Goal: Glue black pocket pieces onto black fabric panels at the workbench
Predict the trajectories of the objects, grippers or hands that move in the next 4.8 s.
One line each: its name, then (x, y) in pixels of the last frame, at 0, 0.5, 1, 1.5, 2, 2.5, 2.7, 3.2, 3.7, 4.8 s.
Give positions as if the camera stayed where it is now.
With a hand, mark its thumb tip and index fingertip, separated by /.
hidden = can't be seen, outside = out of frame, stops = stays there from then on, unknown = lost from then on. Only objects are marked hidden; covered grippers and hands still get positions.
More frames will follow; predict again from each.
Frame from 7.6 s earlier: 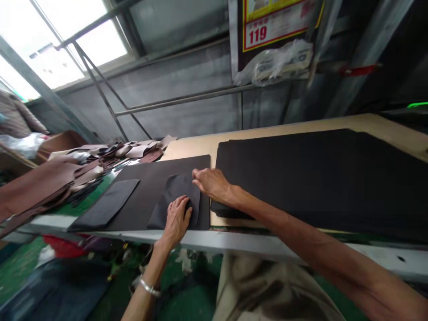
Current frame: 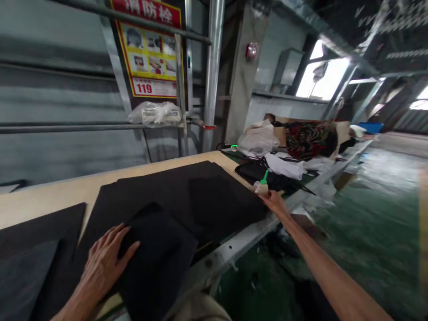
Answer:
glue bottle with green nozzle: (261, 187) (239, 195) (195, 211) (163, 217) (98, 230) (86, 235) (121, 218) (105, 227) (98, 234) (127, 216)
black fabric pocket piece: (156, 257) (161, 251) (164, 248) (158, 251) (157, 257) stops
left hand: (134, 241)/(130, 227) (135, 240)/(130, 227) (136, 232)/(137, 218) (126, 257)/(126, 241) (128, 256)/(124, 239) stops

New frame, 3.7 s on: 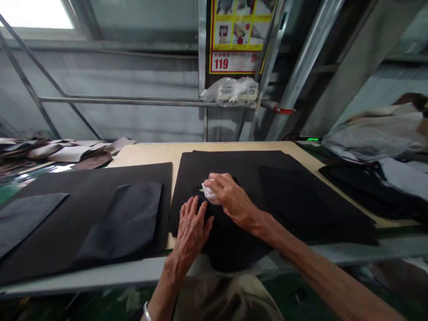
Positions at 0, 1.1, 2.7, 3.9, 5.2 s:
glue bottle with green nozzle: (210, 192) (227, 185) (352, 178) (315, 175) (318, 165)
left hand: (208, 215)/(206, 202) (208, 215)/(205, 202) (228, 196)/(227, 190) (278, 198)/(272, 186) (275, 198)/(271, 186)
right hand: (222, 193)/(204, 185) (239, 190)/(220, 181) (348, 182)/(368, 174) (323, 184)/(310, 169) (317, 167)/(322, 161)

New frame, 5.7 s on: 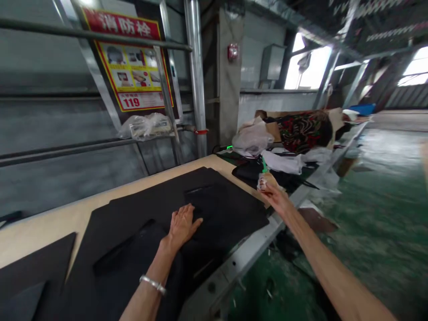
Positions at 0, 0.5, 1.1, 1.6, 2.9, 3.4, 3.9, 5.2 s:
glue bottle with green nozzle: (266, 182) (254, 188) (251, 192) stops
black fabric pocket piece: (134, 266) (134, 266) (143, 275) (141, 280) (127, 281) (137, 262) (147, 250) (133, 256)
left hand: (198, 219)/(195, 209) (196, 225)/(193, 215) (173, 287)/(179, 286) (196, 288)/(191, 282) outside/(142, 316) outside outside outside
right hand: (265, 184)/(266, 184) (257, 195)/(261, 192) (228, 213)/(226, 207) (200, 212)/(199, 211) (159, 221)/(154, 227) (161, 198)/(162, 198) (130, 194)/(142, 182) (91, 230)/(110, 216)

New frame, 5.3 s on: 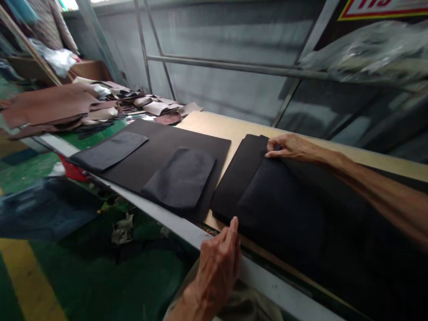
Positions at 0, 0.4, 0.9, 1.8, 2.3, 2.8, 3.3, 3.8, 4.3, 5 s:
black fabric pocket piece: (284, 210) (280, 205) (279, 204) (274, 206) (271, 206) (278, 203) (274, 201) (277, 200) (269, 204) (269, 204)
left hand: (235, 239)/(239, 216) (236, 237)/(241, 215) (232, 237)/(236, 217) (233, 228)/(237, 227) (258, 172)/(260, 174) (254, 173)/(257, 171) (253, 174)/(255, 166) (254, 174)/(260, 166) (256, 173)/(262, 170) (252, 172)/(256, 167)
right hand: (264, 155)/(273, 154) (261, 156)/(270, 153) (251, 159)/(256, 154) (248, 161)/(251, 155) (246, 159)/(251, 156) (288, 162)/(295, 170) (304, 176)/(303, 180) (308, 177)/(314, 162) (306, 189)/(302, 173) (261, 174)/(263, 165)

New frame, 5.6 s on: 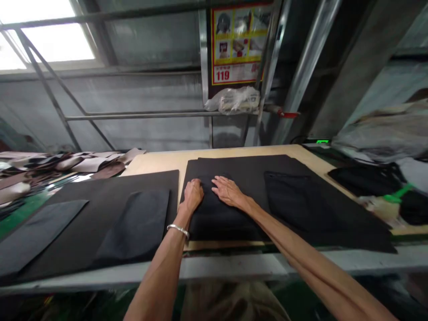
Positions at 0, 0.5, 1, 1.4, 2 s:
left hand: (199, 187)/(201, 184) (208, 191)/(204, 184) (212, 193)/(207, 186) (233, 185)/(228, 176) (257, 175)/(256, 166)
right hand: (214, 190)/(213, 182) (220, 211)/(218, 197) (246, 233)/(242, 231) (289, 256)/(277, 254) (356, 235)/(355, 239)

